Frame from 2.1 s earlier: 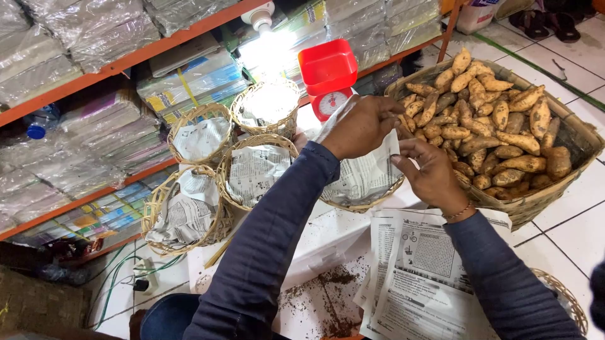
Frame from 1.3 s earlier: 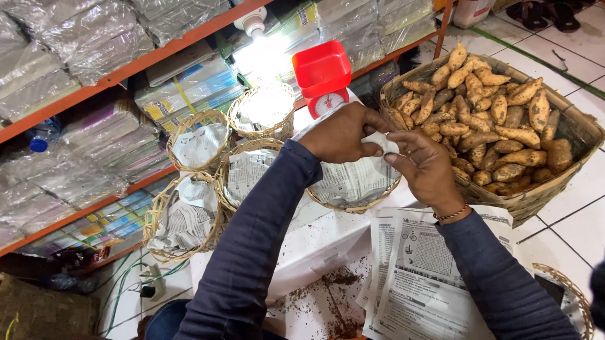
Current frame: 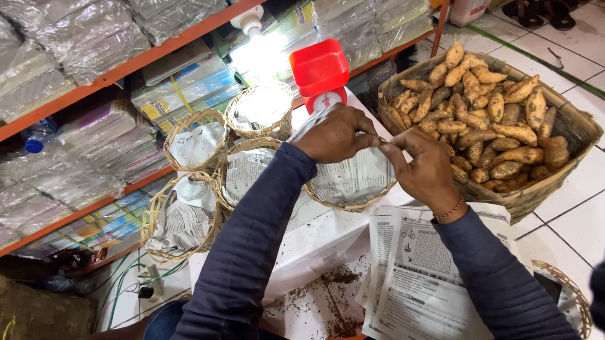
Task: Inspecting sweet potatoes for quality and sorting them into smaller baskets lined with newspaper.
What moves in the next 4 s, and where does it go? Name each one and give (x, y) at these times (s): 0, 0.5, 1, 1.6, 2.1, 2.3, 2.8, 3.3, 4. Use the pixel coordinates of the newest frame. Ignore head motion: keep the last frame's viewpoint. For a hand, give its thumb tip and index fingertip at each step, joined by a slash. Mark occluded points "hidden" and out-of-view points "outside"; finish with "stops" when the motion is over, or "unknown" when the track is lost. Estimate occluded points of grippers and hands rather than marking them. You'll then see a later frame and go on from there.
small woven basket lined with newspaper: (350, 174) (350, 174) (336, 177) (345, 176) stops
newspaper liner sheet: (352, 172) (352, 172) (337, 174) (346, 179) (349, 175) stops
left hand: (378, 143)/(378, 141) (381, 136)/(368, 140) (316, 172)/(301, 148) (315, 158)/(321, 153) (313, 162)/(310, 146) (312, 159)/(308, 152) (318, 167)/(315, 156) (316, 165)/(310, 151) (316, 164)/(314, 159)
right hand: (386, 142)/(386, 147) (385, 144)/(389, 151) (321, 178)/(317, 131) (317, 161)/(311, 137) (311, 148)/(315, 144) (321, 151)/(318, 151) (324, 157)/(314, 154) (320, 150)/(307, 148) (326, 148)/(327, 152)

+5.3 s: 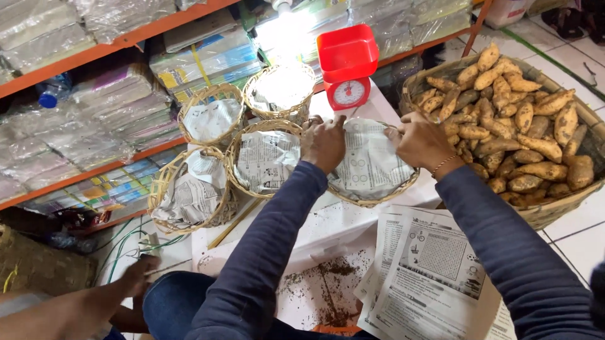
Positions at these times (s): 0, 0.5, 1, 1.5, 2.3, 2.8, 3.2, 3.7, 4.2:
left hand: (342, 133)/(343, 119) (357, 141)/(357, 138) (353, 171)/(353, 154) (346, 182)/(352, 151) (362, 178)/(359, 143) (369, 204)/(351, 152) (340, 155)/(345, 144) (349, 186)/(342, 165) (352, 183)/(333, 172)
right hand: (387, 133)/(394, 137) (387, 141)/(397, 145) (388, 144)/(400, 134) (395, 183)/(395, 168) (381, 160)/(386, 157) (373, 187)/(376, 149) (387, 186)/(380, 150) (402, 176)/(396, 161) (401, 175)/(406, 176)

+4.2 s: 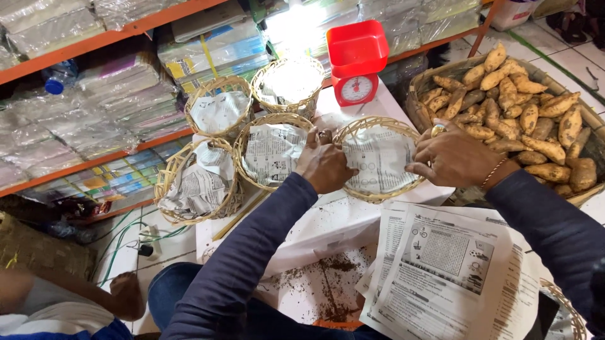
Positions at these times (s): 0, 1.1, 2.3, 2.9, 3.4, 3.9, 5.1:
small woven basket lined with newspaper: (379, 160) (383, 161) (396, 154) (338, 55) (193, 63) (209, 84) (201, 78)
newspaper liner sheet: (379, 161) (380, 162) (391, 149) (329, 49) (188, 53) (202, 67) (195, 61)
left hand: (360, 176)/(341, 166) (353, 181)/(349, 158) (350, 209)/(338, 181) (167, 185)/(151, 182) (199, 182)/(189, 177) (207, 180)/(198, 176) (214, 178)/(206, 175)
right hand: (409, 170)/(414, 171) (405, 169)/(416, 138) (424, 176)/(413, 159) (372, 87)/(369, 52) (227, 64)/(228, 61) (228, 68)/(234, 80) (218, 40)/(238, 55)

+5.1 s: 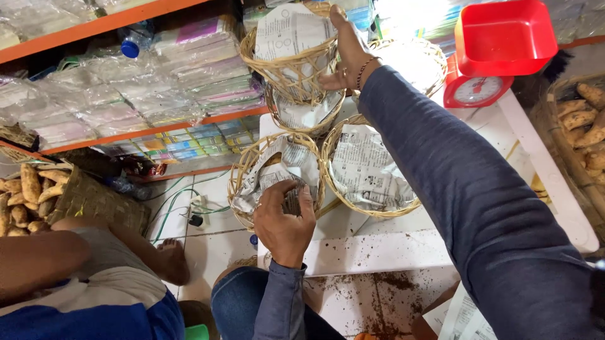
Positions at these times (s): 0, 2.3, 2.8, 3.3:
stack of printed paper sheets: (465, 319) (465, 319) outside outside
right hand: (335, 10)/(341, 29) outside outside outside

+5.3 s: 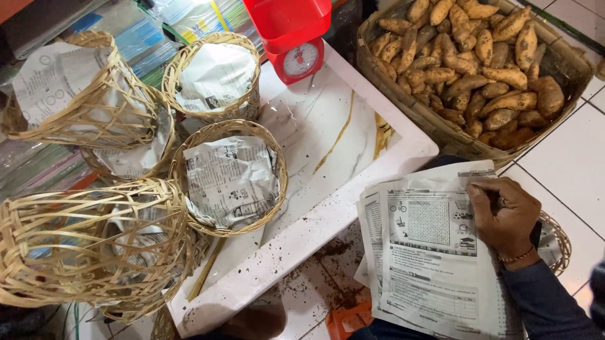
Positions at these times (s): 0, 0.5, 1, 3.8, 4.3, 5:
stack of printed paper sheets: (437, 250) (435, 246) (434, 246) (535, 233) (535, 233) (448, 253)
empty woven bamboo basket: hidden hidden outside (84, 240) stops
right hand: (473, 185)/(472, 184) (469, 182)/(470, 179) (466, 187)/(467, 182) (577, 221)/(477, 229) outside/(503, 315) (459, 223)/(461, 193)

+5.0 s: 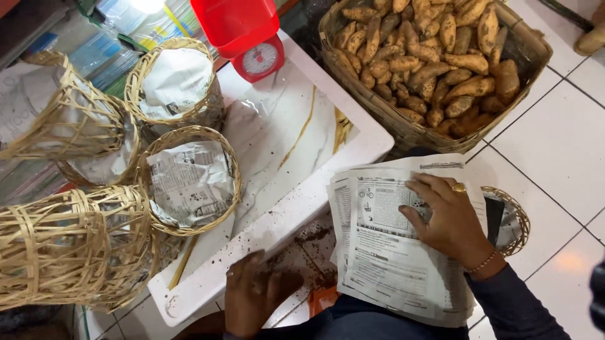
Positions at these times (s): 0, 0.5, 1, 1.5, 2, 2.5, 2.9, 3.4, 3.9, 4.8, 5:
stack of printed paper sheets: (405, 236) (416, 228) stops
sweet potato: hidden hidden hidden hidden (466, 83) (471, 98) (464, 103) hidden hidden hidden hidden
left hand: (276, 274)/(264, 254) (308, 216)/(295, 213) stops
right hand: (402, 211)/(406, 183) (438, 136)/(441, 122) (402, 95)/(415, 76) (453, 60)/(487, 39) (481, 68)/(497, 51) (489, 96)/(479, 77) (471, 83)/(473, 76) (422, 84)/(429, 58) (431, 91)/(441, 98) (452, 74)/(458, 57) (466, 73)/(474, 56)

